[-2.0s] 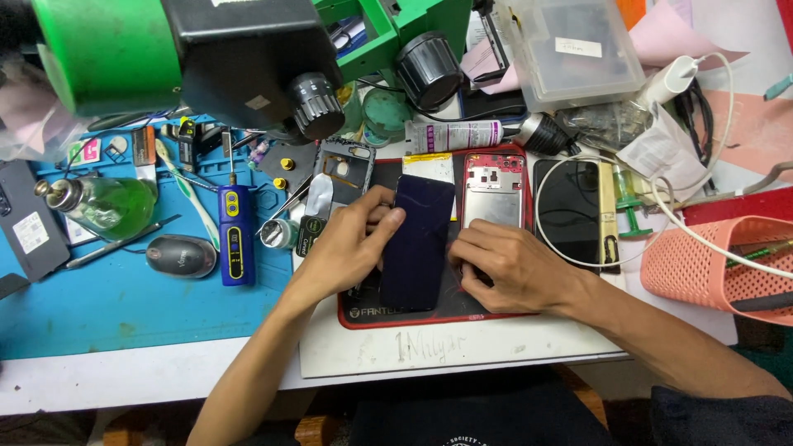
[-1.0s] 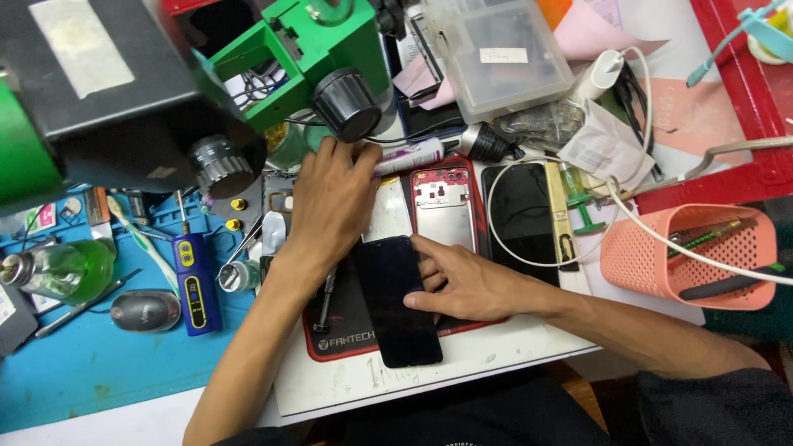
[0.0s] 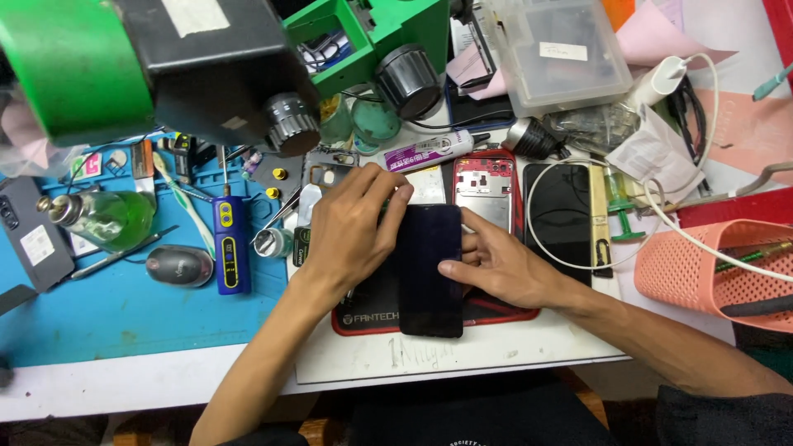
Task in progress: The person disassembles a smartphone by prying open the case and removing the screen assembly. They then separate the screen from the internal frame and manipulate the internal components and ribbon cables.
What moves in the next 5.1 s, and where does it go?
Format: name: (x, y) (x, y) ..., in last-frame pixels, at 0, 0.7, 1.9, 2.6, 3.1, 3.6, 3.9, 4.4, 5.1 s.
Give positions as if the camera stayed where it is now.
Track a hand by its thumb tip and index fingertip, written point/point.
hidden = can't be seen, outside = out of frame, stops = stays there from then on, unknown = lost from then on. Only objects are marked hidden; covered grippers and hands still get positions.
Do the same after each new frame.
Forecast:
black smartphone with cracked screen: (430, 270) (429, 265) (433, 280) (424, 299) (416, 265) (439, 246) (496, 193) (468, 206) (441, 225)
left hand: (408, 187)/(405, 191) (393, 211)/(395, 201) (392, 219)/(391, 220) (409, 242)/(407, 238) (378, 204)/(391, 208) (397, 216)/(419, 207) (472, 287)/(466, 198) (394, 230)/(397, 223) (316, 231)/(291, 217)
right hand: (441, 270)/(427, 219) (445, 258)/(428, 216) (456, 270)/(442, 226) (440, 301)/(427, 234) (441, 306)/(417, 243) (455, 256)/(432, 212) (509, 192)/(493, 161) (478, 189)/(456, 179) (454, 231)/(439, 196)

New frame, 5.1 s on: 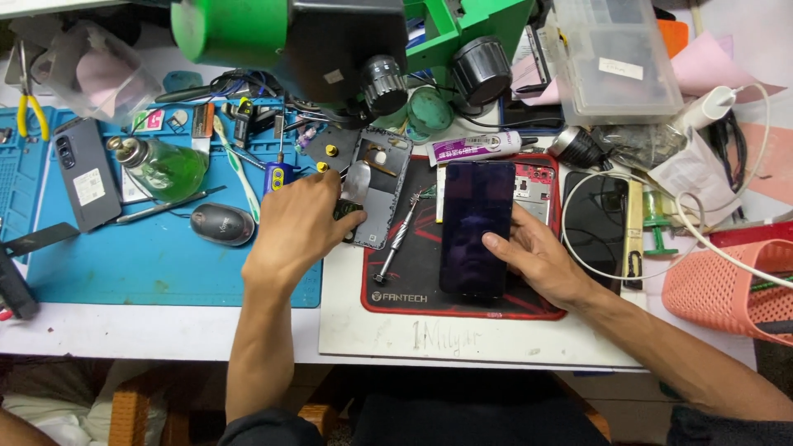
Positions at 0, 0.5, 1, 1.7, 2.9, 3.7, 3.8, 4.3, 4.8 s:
black smartphone with cracked screen: (477, 228) (484, 225) (500, 223) (495, 218) (509, 212) (526, 194) (527, 196) (541, 192) (531, 201)
thin metal pry tool with black and green label: (352, 198) (352, 180) (445, 214) (448, 214) (469, 162) (486, 178) (487, 179) hidden hidden
left hand: (358, 216)/(336, 200) (353, 199)/(334, 215) (452, 209)/(445, 236) (452, 213)/(452, 232) (469, 161)/(460, 181) (499, 181)/(485, 201) (499, 181)/(485, 202) (501, 181)/(491, 198) (497, 165)/(495, 180)
right hand: (490, 235)/(479, 201) (494, 230)/(481, 197) (495, 226)/(489, 199) (490, 227)/(492, 201) (508, 219)/(504, 184) (529, 198)/(528, 173) (527, 197)/(527, 169) (528, 205)/(541, 170) (521, 211)/(533, 172)

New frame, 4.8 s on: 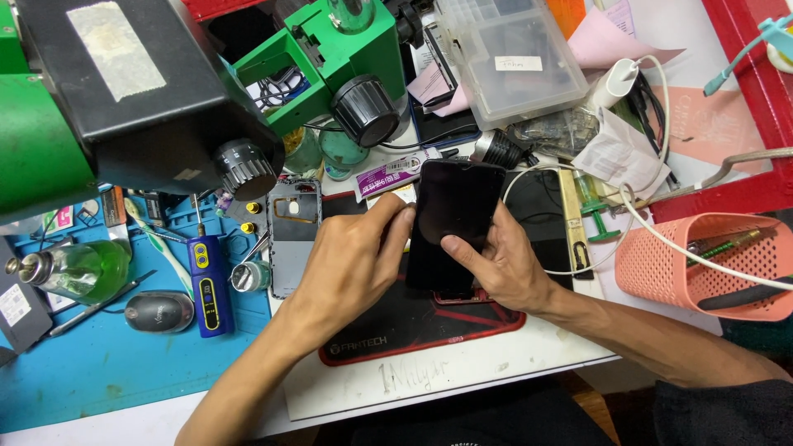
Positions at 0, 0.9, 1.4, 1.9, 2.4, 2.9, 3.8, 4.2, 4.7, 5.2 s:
thin metal pry tool with black and green label: hidden (399, 201) (387, 196) (375, 204) (377, 202) (364, 195) (371, 198) (361, 191) (348, 193) (390, 222)
left hand: (404, 208)/(408, 221) (407, 198)/(411, 213) (394, 189)/(412, 203) (421, 211)/(398, 183) (415, 208)/(403, 188) (395, 197)/(388, 183) (414, 206)/(392, 183) (395, 191)/(382, 177) (387, 205)/(367, 181) (369, 225)/(370, 230)
right hand: (448, 240)/(451, 197) (446, 244)/(443, 198) (453, 237)/(449, 196) (448, 245)/(445, 204) (445, 245)/(442, 206) (446, 248)/(442, 216) (442, 245)/(438, 211) (442, 240)/(438, 212) (447, 256)/(445, 211) (447, 256)/(459, 253)

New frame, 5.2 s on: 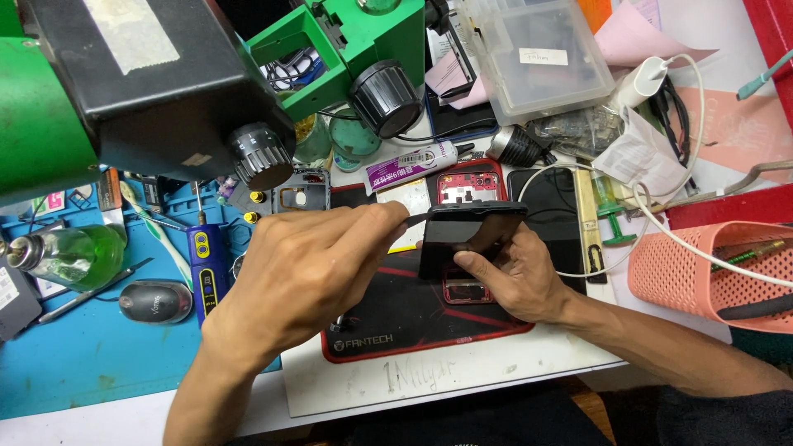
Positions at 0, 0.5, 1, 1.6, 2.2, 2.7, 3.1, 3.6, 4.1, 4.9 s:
black smartphone with cracked screen: (466, 240) (468, 238) (464, 240) (454, 242) (451, 249) (454, 247) (454, 249) (452, 256) (449, 263) (449, 270)
left hand: (389, 224)/(389, 229) (391, 217)/(389, 231) (363, 205)/(385, 228) (346, 214)/(373, 229) (351, 215)/(381, 216) (374, 222)/(371, 240) (385, 229)/(370, 245) (360, 222)/(363, 235) (392, 246)/(393, 240) (417, 258)/(402, 255)
right hand: (460, 256)/(471, 253) (461, 257)/(473, 247) (457, 258)/(468, 250) (452, 261)/(467, 253) (450, 268)/(449, 259) (450, 267)/(450, 254) (450, 268)/(446, 255) (451, 275)/(452, 266) (448, 284)/(464, 270) (444, 293)/(457, 275)

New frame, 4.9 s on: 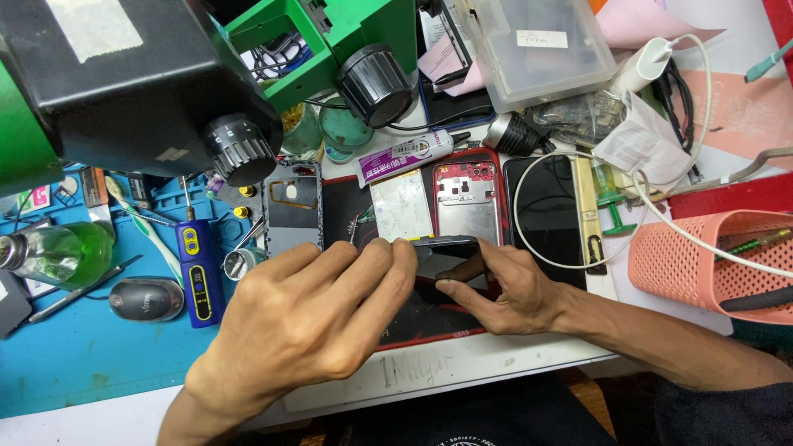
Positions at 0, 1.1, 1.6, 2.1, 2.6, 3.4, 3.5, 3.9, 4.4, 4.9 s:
black smartphone with cracked screen: (446, 265) (474, 259) (470, 251) (474, 246) (475, 242) (477, 239) (477, 239) (479, 237) stops
thin metal pry tool with black and green label: hidden (402, 278) (399, 276) (401, 274) (404, 270) (407, 270) (407, 270) (413, 261) stops
left hand: (410, 258)/(394, 255) (420, 277)/(410, 286) (422, 274)/(407, 281) (421, 267)/(400, 276) (424, 263)/(397, 275) (425, 257)/(401, 275) stops
right hand: (441, 289)/(454, 271) (468, 268)/(456, 234) (466, 258)/(461, 221) (467, 252)/(463, 205) (464, 251)/(463, 203) (465, 250)/(467, 202) (464, 250)/(468, 202) (466, 248)/(472, 202) stops

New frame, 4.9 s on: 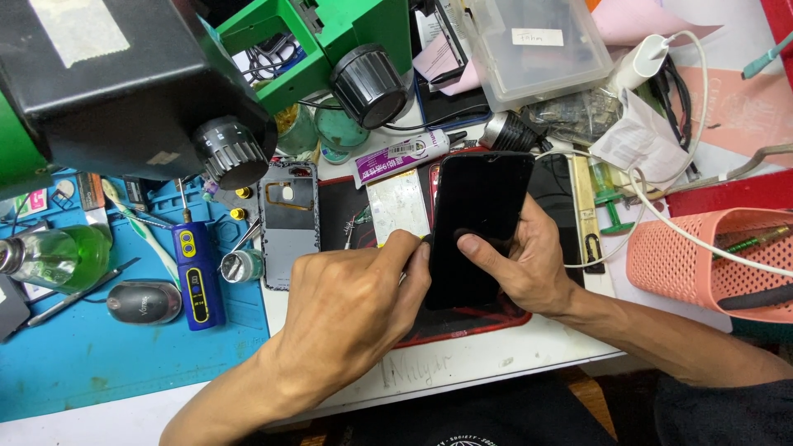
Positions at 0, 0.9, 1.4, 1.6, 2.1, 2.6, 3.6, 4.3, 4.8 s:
black smartphone with cracked screen: (478, 230) (478, 230) (479, 231) (478, 230) (479, 230) (479, 227) (481, 223) (482, 212) (486, 205)
left hand: (423, 250)/(397, 274) (423, 250)/(397, 274) (423, 247)/(394, 276) (423, 249)/(397, 275) (423, 249)/(399, 272) (425, 252)/(396, 277) (432, 257)/(403, 278) (423, 265)/(402, 269) (424, 268)/(408, 278)
right hand: (464, 241)/(470, 195) (464, 242)/(472, 194) (463, 242)/(472, 194) (463, 240)/(472, 194) (465, 241)/(474, 193) (468, 238)/(477, 199) (472, 232)/(477, 179) (470, 219)/(475, 182) (476, 206)/(480, 168)

